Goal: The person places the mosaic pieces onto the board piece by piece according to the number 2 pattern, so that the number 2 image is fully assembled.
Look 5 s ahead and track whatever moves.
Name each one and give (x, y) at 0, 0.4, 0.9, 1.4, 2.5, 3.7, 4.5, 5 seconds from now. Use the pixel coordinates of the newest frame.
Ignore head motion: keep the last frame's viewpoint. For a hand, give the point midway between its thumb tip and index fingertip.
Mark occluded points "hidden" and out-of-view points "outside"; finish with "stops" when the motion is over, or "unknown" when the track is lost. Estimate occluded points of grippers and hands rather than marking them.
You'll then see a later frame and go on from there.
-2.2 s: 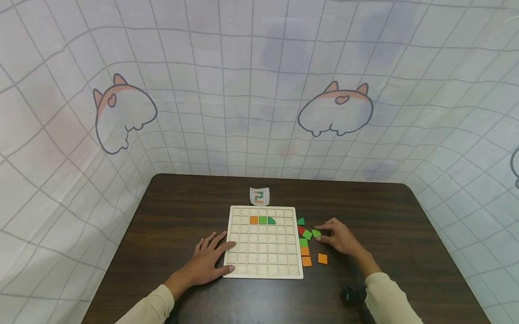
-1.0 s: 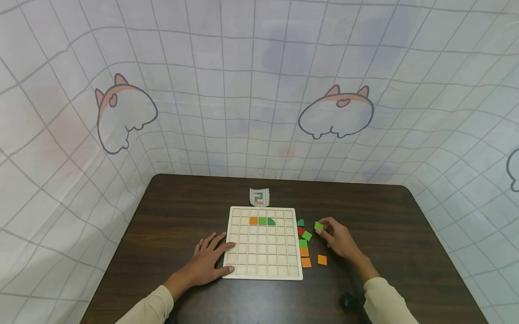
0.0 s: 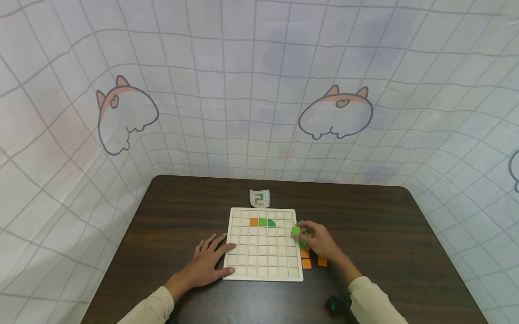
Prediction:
light green square tile: (296, 231) (285, 232) (278, 231) (273, 230) stops
right hand: (294, 229) (283, 229) (275, 228) (271, 227) (270, 227) (270, 227) (271, 228) (290, 218)

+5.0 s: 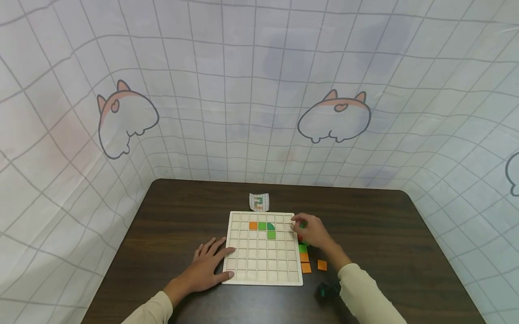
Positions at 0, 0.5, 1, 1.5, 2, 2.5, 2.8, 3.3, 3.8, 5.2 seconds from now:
right hand: (289, 221) (299, 222) (298, 224) (299, 225) (298, 226) (298, 225) (298, 226) (299, 226) (298, 224) (291, 225)

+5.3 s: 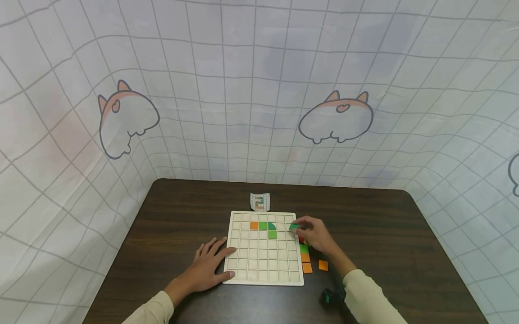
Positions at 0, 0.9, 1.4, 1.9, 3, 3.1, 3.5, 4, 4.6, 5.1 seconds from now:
dark green quarter-circle tile: (294, 227) (281, 236) (275, 241) (273, 242) stops
right hand: (291, 225) (280, 233) (274, 238) (272, 239) (270, 241) (270, 240) (281, 235) (304, 236) stops

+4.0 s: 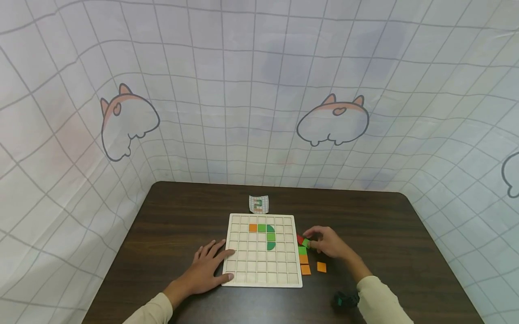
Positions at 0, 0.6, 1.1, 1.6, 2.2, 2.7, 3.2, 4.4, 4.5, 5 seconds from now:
light green square tile: (307, 243) (307, 242) (308, 241) (309, 241) (309, 238) (307, 237) (301, 236) (272, 244) (270, 244) (266, 245)
right hand: (303, 237) (304, 239) (304, 238) (306, 238) (306, 236) (305, 234) (298, 233) (272, 241) (270, 242) (264, 242)

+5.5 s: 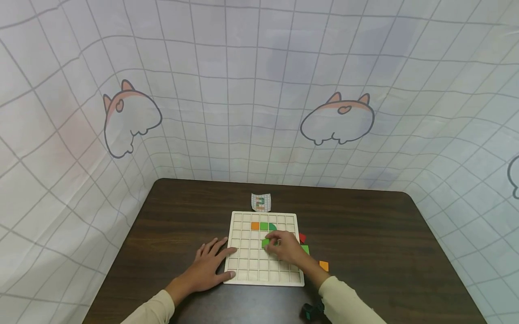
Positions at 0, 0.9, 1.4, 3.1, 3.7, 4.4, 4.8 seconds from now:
right hand: (264, 240) (262, 241) (262, 241) (263, 241) (287, 231) (301, 233) (299, 233)

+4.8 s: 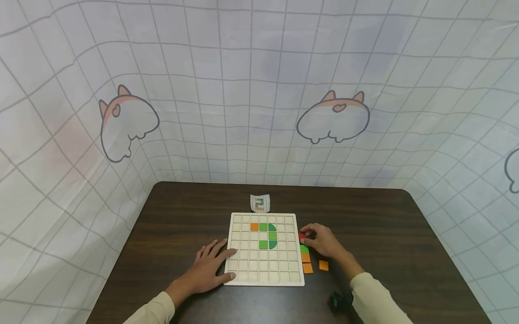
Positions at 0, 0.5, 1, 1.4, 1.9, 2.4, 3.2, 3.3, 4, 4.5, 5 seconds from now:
red quarter-circle tile: (302, 237) (306, 235) (306, 236) (306, 236) (306, 236) (307, 230) (295, 234) (292, 234) (276, 240) (266, 243) (261, 242)
right hand: (299, 233) (301, 231) (302, 232) (302, 233) (304, 233) (304, 230) (292, 232) (290, 232) (275, 236) (264, 241) (260, 240)

